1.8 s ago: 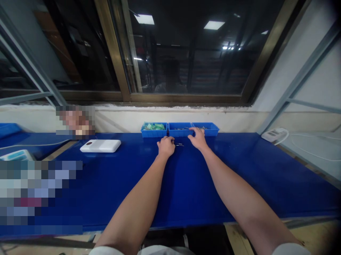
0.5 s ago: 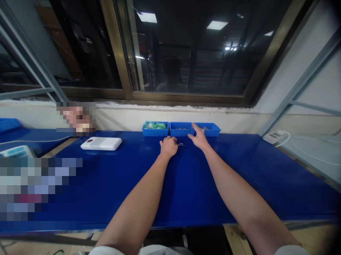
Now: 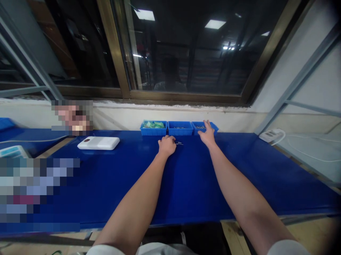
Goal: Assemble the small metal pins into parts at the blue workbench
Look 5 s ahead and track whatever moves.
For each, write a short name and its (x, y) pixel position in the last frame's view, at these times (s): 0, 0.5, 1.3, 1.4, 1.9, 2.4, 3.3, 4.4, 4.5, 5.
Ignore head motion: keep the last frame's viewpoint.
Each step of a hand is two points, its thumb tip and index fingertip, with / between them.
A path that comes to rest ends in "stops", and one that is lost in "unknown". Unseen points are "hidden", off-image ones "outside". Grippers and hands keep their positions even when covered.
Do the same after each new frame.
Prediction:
small metal pin: (178, 142) (180, 142) (180, 138) (181, 138) (181, 138) (184, 137) (199, 127) hidden hidden hidden
left hand: (172, 142)/(175, 140) (173, 143)/(176, 140) (178, 138)/(179, 140) (178, 138)/(179, 140) (176, 138)/(179, 140) (174, 137)/(176, 133) (171, 140)/(174, 137) (175, 143)/(176, 142) (174, 143)/(176, 143) (179, 139)/(179, 142)
right hand: (200, 132)/(202, 122) (182, 141)/(180, 143) (182, 138)/(181, 139) (182, 137)/(181, 138) (183, 137)/(182, 138) (188, 135)/(186, 136) (201, 132)/(200, 127) (184, 142)/(185, 141) (182, 144)/(184, 144) (182, 139)/(181, 141)

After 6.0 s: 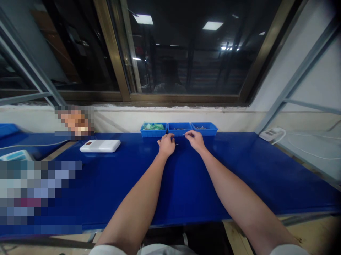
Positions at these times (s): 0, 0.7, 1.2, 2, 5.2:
left hand: (173, 139)/(175, 136) (171, 143)/(173, 141) (173, 145)/(175, 145) (179, 141)/(181, 140) unknown
right hand: (186, 136)/(185, 135) (189, 136)/(186, 131) (178, 145)/(177, 145) (182, 140)/(183, 143) (197, 135)/(198, 130)

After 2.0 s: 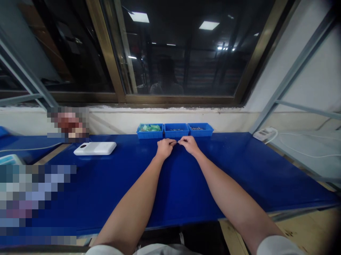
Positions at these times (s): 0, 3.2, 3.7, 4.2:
smartphone with bright pinkish screen: (70, 124) hidden (83, 196) (83, 196)
right hand: (179, 142)/(180, 145) (193, 137)/(194, 131) stops

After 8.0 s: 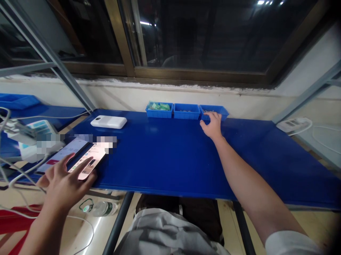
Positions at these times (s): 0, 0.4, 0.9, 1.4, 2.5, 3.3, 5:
blue plastic bin: (160, 111) (160, 111) (160, 111) (159, 110) (190, 126) (191, 121) (158, 109)
pile of small green plastic bags: (160, 107) (160, 107) (160, 107) (160, 107) (190, 122) (190, 126) (193, 139)
right hand: (202, 121)/(203, 115) (202, 121)/(203, 115) (198, 122)/(199, 116) (193, 126)/(194, 115) (201, 119)/(207, 125) (201, 127)/(208, 126) (207, 144)/(204, 120)

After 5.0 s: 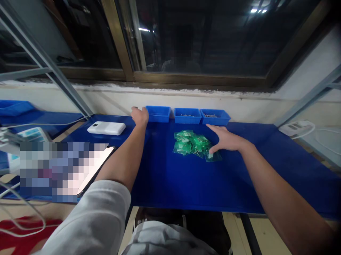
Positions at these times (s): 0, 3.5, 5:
left hand: (145, 107)/(139, 107) (86, 189)/(64, 178) (86, 191)/(71, 177)
right hand: (210, 150)/(206, 125) (212, 128)/(215, 122) (212, 128)/(215, 123)

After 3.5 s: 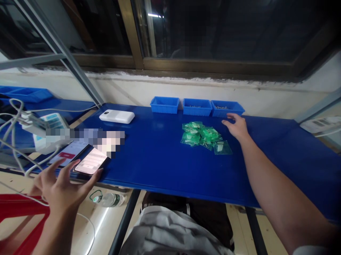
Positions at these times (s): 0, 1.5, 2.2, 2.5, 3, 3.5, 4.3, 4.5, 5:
left hand: (99, 170)/(80, 158) (99, 171)/(86, 158) (99, 169)/(96, 158) (99, 170)/(91, 158) (97, 172)/(91, 171) (99, 169)/(102, 154) (97, 171)/(82, 150) (96, 172)/(85, 152) (96, 169)/(94, 151)

